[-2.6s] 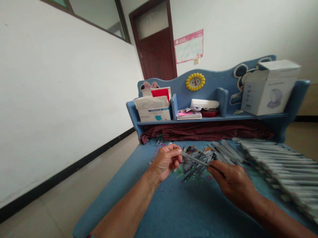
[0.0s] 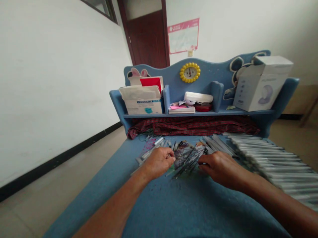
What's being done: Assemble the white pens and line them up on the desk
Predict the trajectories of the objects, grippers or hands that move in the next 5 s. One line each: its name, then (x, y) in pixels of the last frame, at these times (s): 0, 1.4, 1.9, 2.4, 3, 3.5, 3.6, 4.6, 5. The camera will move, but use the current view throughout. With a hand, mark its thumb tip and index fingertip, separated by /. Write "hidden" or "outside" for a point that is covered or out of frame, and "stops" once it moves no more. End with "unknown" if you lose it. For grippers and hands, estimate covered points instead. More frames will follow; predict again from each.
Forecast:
thin black pen refill: hidden (167, 161) (170, 161) (165, 139) (179, 147) (192, 154) (192, 153) (191, 195) (193, 183)
left hand: (175, 159)/(175, 161) (158, 156)/(160, 158) (160, 165)/(164, 167) (162, 149)/(162, 148) (171, 163)/(171, 155) (165, 160)/(162, 162) (165, 161)/(162, 161) (172, 148)/(172, 153) (175, 151)/(175, 153)

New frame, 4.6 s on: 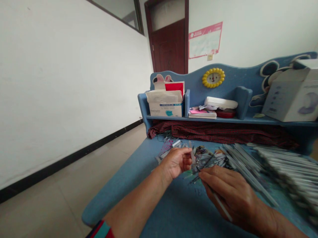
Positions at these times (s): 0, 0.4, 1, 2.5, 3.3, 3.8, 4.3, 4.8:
thin black pen refill: (217, 198) (219, 186) (213, 169) hidden hidden hidden hidden hidden
translucent white pen barrel: (193, 159) (195, 157) hidden (198, 154) (201, 155) (202, 158) stops
left hand: (193, 150)/(193, 154) (195, 153)/(196, 155) (200, 155)/(200, 156) (195, 149)/(197, 150) (199, 153)/(202, 152) stops
right hand: (210, 186)/(196, 180) (211, 177)/(201, 174) (210, 167)/(202, 159) (218, 166)/(217, 165) (217, 171)/(213, 165) (215, 170)/(215, 165) (216, 163)/(215, 162) (210, 171)/(211, 168)

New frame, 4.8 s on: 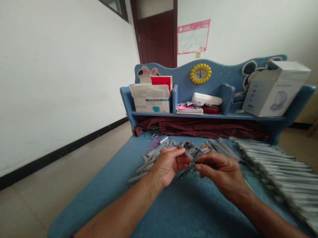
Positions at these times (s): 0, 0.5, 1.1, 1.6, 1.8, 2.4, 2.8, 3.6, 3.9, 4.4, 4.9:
translucent white pen barrel: (188, 155) (187, 153) (186, 153) (185, 152) (184, 151) (184, 151) (183, 149) stops
right hand: (195, 167)/(196, 165) (196, 167)/(196, 166) (197, 166)/(196, 165) (197, 165)/(196, 165) (199, 163)/(198, 163) (199, 164)/(197, 166) (198, 158)/(200, 174) (196, 160)/(198, 164) (197, 158)/(197, 165) (195, 161)/(197, 166) (195, 160)/(198, 169)

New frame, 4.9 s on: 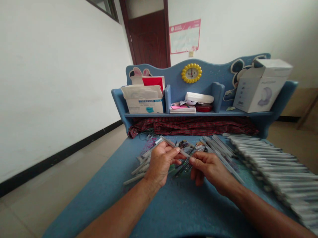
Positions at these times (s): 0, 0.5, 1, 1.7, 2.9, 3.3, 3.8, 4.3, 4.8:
translucent white pen barrel: (176, 147) (178, 147) (186, 160) (196, 169) (195, 174) stops
left hand: (181, 148)/(179, 147) (182, 147)/(178, 145) (191, 160)/(191, 155) (174, 148)/(174, 149) (179, 143)/(177, 141) (179, 143)/(177, 142) (183, 144)/(180, 146) (187, 150)/(184, 151) (186, 151)/(183, 151)
right hand: (188, 158)/(191, 167) (191, 155)/(192, 169) (192, 157)/(187, 151) (191, 155)/(194, 164) (190, 162)/(192, 169) (190, 162)/(191, 168) (187, 164)/(189, 171) (187, 164)/(189, 170) (186, 162)/(189, 170)

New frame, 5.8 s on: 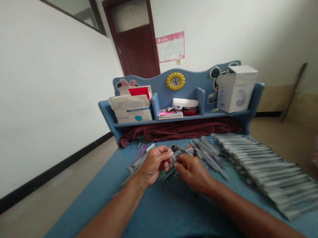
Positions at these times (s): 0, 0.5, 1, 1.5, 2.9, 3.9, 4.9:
translucent white pen barrel: (183, 173) (203, 156) (266, 160) hidden hidden hidden hidden
thin black pen refill: hidden hidden hidden hidden hidden (185, 141) (191, 141)
left hand: (176, 154)/(172, 155) (175, 152)/(174, 153) (181, 159)/(180, 161) (179, 158)/(177, 161) (185, 156)/(188, 159) (185, 143)/(186, 145) (189, 142)/(188, 139)
right hand: (177, 164)/(179, 171) (209, 157)/(211, 161) (269, 159)/(268, 162) unknown

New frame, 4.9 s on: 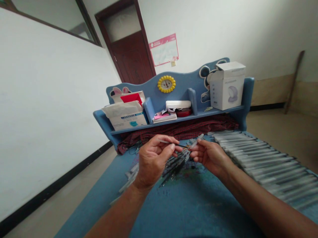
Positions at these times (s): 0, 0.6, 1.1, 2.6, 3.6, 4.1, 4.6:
thin black pen refill: (178, 145) (179, 164) hidden hidden hidden hidden hidden
translucent white pen barrel: (195, 143) (194, 144) (187, 153) (173, 178) (172, 195) (172, 196) (170, 199)
left hand: (176, 146)/(175, 143) (186, 163)/(191, 162) (186, 161)/(189, 161) (175, 162)/(176, 158) (182, 174)/(176, 153) (180, 173)/(177, 156) (180, 178)/(178, 158)
right hand: (196, 143)/(193, 146) (196, 143)/(192, 147) (188, 150)/(188, 159) (197, 160)/(196, 162) (176, 161)/(176, 164) (178, 160)/(176, 161) (181, 163)/(184, 163)

